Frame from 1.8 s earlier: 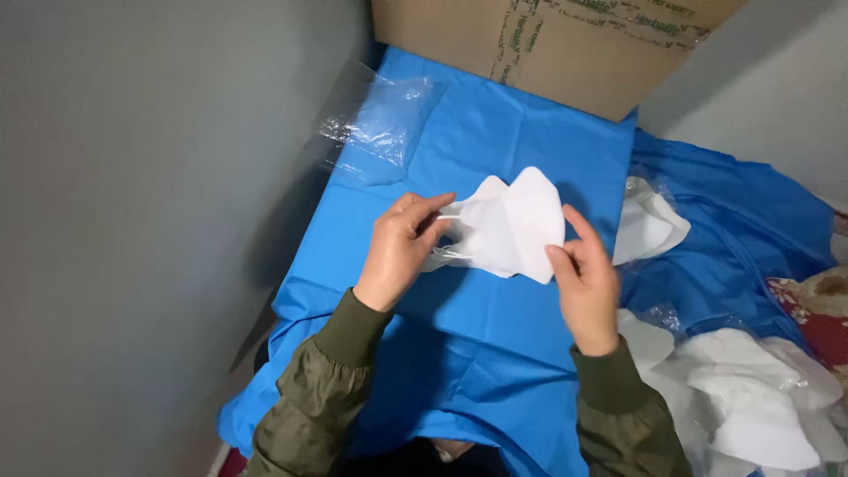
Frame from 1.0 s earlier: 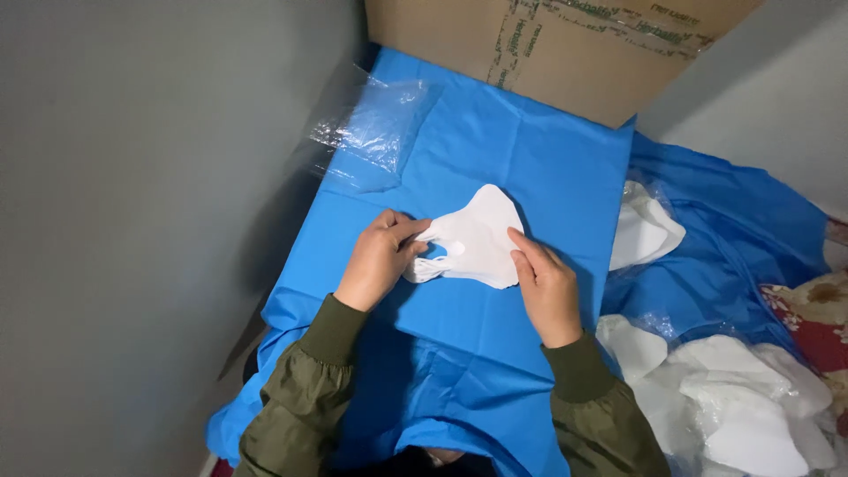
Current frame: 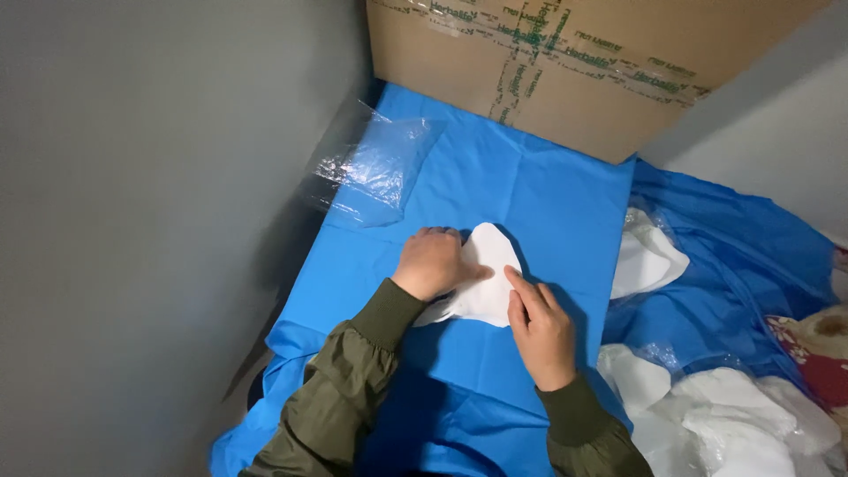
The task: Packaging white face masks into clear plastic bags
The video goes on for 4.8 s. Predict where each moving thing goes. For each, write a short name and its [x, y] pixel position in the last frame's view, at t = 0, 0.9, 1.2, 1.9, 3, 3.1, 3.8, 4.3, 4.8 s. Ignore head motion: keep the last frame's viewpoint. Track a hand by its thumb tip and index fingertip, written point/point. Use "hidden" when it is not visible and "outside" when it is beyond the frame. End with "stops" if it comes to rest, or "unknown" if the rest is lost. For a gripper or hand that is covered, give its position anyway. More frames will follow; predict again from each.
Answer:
stack of white face masks: [480, 278] [483, 309] [473, 318] [473, 318] [475, 330] stops
clear plastic bag: [374, 164] [374, 164] [374, 164] [374, 164] [374, 164] [374, 164] [374, 164] [384, 162] [438, 199]
left hand: [493, 272]/[454, 246] [477, 326]/[478, 265] [471, 333]/[461, 305] [484, 327]/[459, 303] [422, 367]/[432, 314] [411, 363]/[424, 319] [410, 306]/[393, 268] [355, 181]/[376, 157] [435, 228]/[441, 224]
right hand: [515, 294]/[506, 270] [496, 321]/[521, 274] [491, 332]/[511, 280] [482, 339]/[511, 279] [508, 332]/[523, 283] [512, 330]/[527, 280] [496, 324]/[510, 279] stops

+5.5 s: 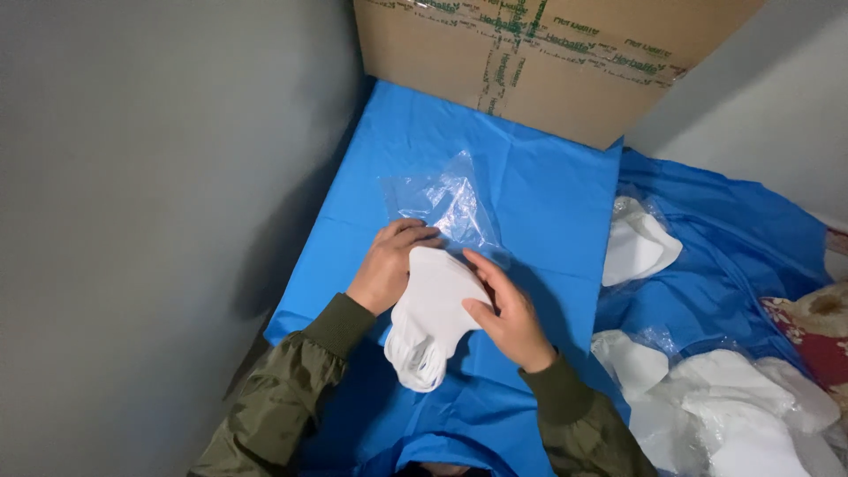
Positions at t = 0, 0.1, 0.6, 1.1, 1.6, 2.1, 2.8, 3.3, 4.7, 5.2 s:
stack of white face masks: [435, 305] [438, 296] [442, 288] [448, 285] [451, 280] [445, 274] [440, 266] [446, 249] [427, 202] [433, 203]
clear plastic bag: [444, 208] [442, 206] [440, 204] [451, 201] [450, 208] [448, 209] [444, 207] [444, 207] [426, 209] [432, 210]
left hand: [428, 254]/[444, 244] [425, 247]/[437, 241] [427, 229]/[433, 220] [433, 248]/[449, 235] [432, 267]/[378, 218] [429, 264]/[420, 254] [423, 253]/[421, 253] [407, 262]/[411, 263] [390, 267]/[376, 237] [437, 240]/[422, 202]
right hand: [461, 301]/[463, 251] [464, 296]/[466, 247] [473, 290]/[477, 242] [470, 283]/[461, 254] [476, 279]/[478, 248] [443, 331]/[457, 252] [477, 283]/[441, 247] [463, 259]/[432, 235] [446, 254]/[423, 210] [443, 257]/[440, 223]

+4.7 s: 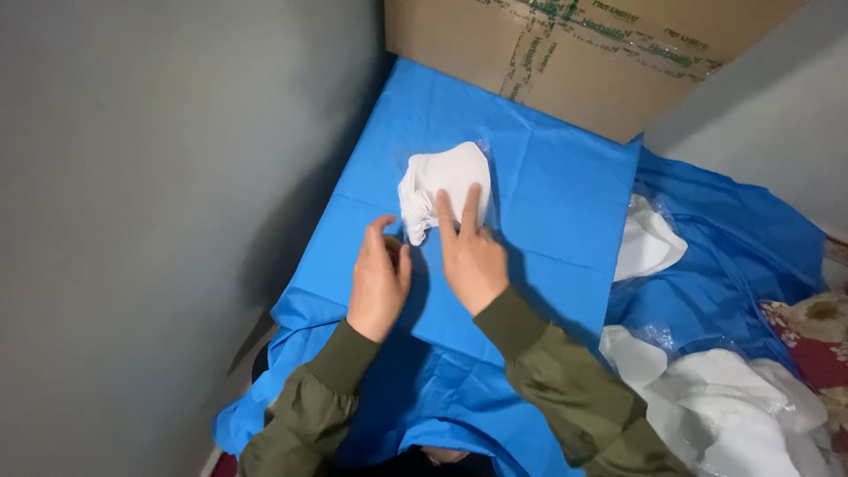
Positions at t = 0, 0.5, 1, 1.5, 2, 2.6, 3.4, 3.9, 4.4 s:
stack of white face masks: [445, 187] [452, 188] [448, 191] [454, 190] [456, 190] [454, 195] [453, 199] stops
left hand: [406, 250]/[393, 219] [454, 226]/[442, 186] [444, 261]/[419, 222] [441, 242]/[429, 196] [443, 241]/[447, 182] [429, 248]/[436, 200] [424, 238]/[433, 226] [434, 246]/[423, 243] [419, 239]/[404, 238]
right hand: [460, 240]/[441, 194] [458, 243]/[458, 208] [460, 259]/[468, 215] [458, 266]/[455, 229] [445, 268]/[467, 216] [460, 302]/[470, 254] [498, 286]/[473, 254] [502, 276]/[484, 255] [491, 238]/[491, 237]

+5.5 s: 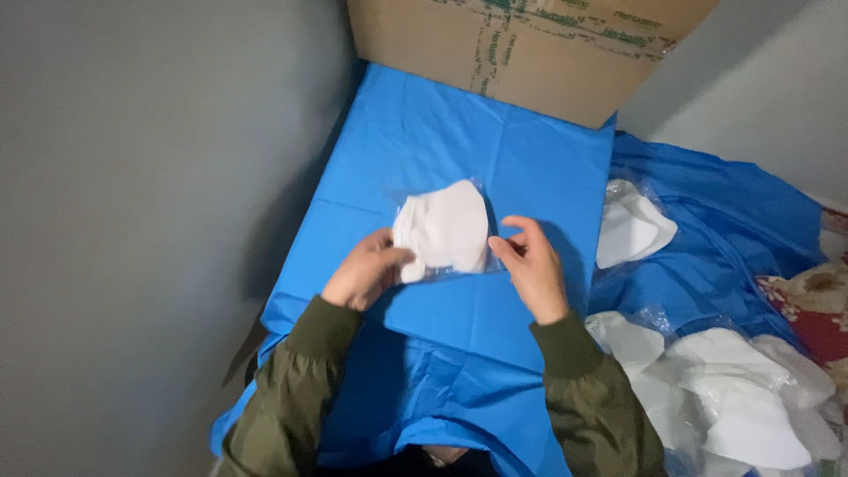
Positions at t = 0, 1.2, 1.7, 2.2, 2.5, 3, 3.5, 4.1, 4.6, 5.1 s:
stack of white face masks: [443, 231] [644, 217] stops
clear plastic bag: [443, 231] [644, 214] stops
bundle of white face masks: [624, 342] [624, 342] [624, 337] [642, 335] [701, 313] [502, 289] [477, 275] [474, 284] [523, 258] [561, 192]
clear plastic bag: [629, 338] [629, 338] [629, 333] [643, 330] [703, 311] [500, 281] [507, 243] [395, 138] [376, 140] [376, 140]
left hand: [429, 254]/[426, 241] [455, 314]/[465, 300] [458, 318]/[468, 306] [460, 319]/[470, 306] [467, 320]/[474, 300] [474, 286]/[467, 255] [458, 284]/[445, 226] [349, 129]/[355, 140] [415, 238]/[400, 202] [432, 265]/[436, 245]
right hand: [498, 241]/[508, 227] [623, 322]/[629, 309] [613, 327]/[664, 329] [630, 337]/[680, 322] [716, 321]/[777, 297] [508, 297]/[566, 242] [486, 308]/[503, 259] [491, 297]/[515, 252] [545, 274]/[572, 234] [581, 200]/[607, 175]

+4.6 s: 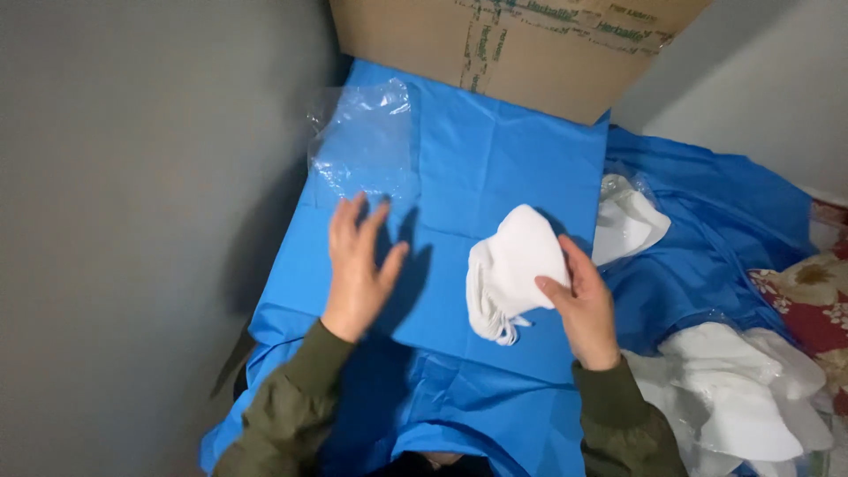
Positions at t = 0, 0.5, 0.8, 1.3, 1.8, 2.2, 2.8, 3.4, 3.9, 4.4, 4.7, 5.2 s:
bundle of white face masks: [517, 269] [553, 196] stops
white face mask: hidden hidden hidden hidden [550, 186] [552, 185] [438, 248] [431, 241] [431, 251] stops
white face mask: hidden hidden hidden hidden hidden hidden hidden hidden hidden [563, 177] [559, 178] [478, 222]
left hand: [404, 246]/[388, 208] [422, 273]/[426, 252] [421, 272]/[426, 253] [421, 273]/[426, 255] [422, 275]/[427, 256] [422, 274]/[426, 256] [438, 269]/[401, 207] [388, 244]/[395, 241] [396, 252]/[393, 242] [398, 249]/[392, 239] [400, 249]/[393, 240] [419, 267]/[393, 203]
right hand: [538, 280]/[566, 238] [574, 201]/[600, 175] [576, 200]/[598, 179] [579, 201]/[601, 173] [588, 197]/[595, 184] [593, 197]/[599, 169] [522, 252]/[519, 244] [488, 260]/[477, 241] [551, 222]/[552, 205] [568, 200]/[601, 174] [584, 194]/[595, 181] [525, 245]/[527, 214]

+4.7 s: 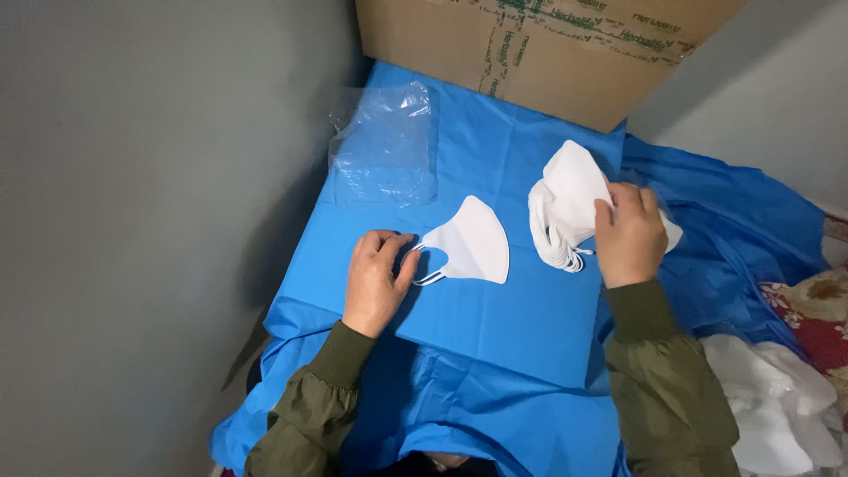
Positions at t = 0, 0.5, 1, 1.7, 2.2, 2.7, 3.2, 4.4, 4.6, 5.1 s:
white face mask: [576, 187] [498, 227] [471, 241] [471, 242] [471, 242] [471, 242] [471, 242] hidden hidden hidden
white face mask: hidden hidden hidden hidden [579, 185] [579, 186] [574, 186] [474, 240] stops
left hand: [417, 251]/[410, 242] [439, 268]/[414, 205] [417, 255]/[424, 236] [418, 253]/[411, 231] [418, 250]/[411, 232] [416, 251]/[411, 233] [417, 252]/[411, 233] [415, 256]/[419, 238] [412, 257]/[416, 242] [422, 254]/[413, 237]
right hand: [600, 203]/[612, 190] [543, 251]/[546, 220] [506, 256]/[503, 227] [583, 218]/[594, 195] [582, 213]/[616, 179] [587, 214]/[626, 172] [590, 211]/[608, 179] [509, 249]/[506, 222] [505, 254]/[499, 234] [576, 220]/[578, 203]

